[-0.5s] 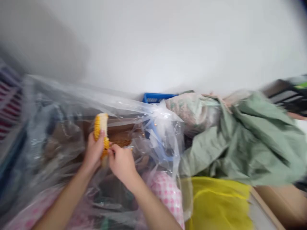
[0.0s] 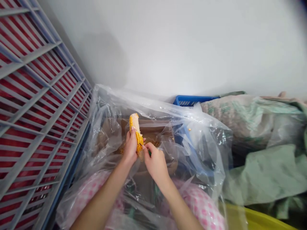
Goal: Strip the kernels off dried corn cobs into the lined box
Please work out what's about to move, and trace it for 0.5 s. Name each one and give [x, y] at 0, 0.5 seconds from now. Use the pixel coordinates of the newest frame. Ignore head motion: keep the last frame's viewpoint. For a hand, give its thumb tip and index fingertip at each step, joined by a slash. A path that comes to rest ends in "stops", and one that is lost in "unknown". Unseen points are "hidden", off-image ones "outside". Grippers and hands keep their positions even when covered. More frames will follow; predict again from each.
green-handled screwdriver: [148, 150] [155, 151]
right hand: [145, 148]/[141, 150] [149, 146]/[149, 154]

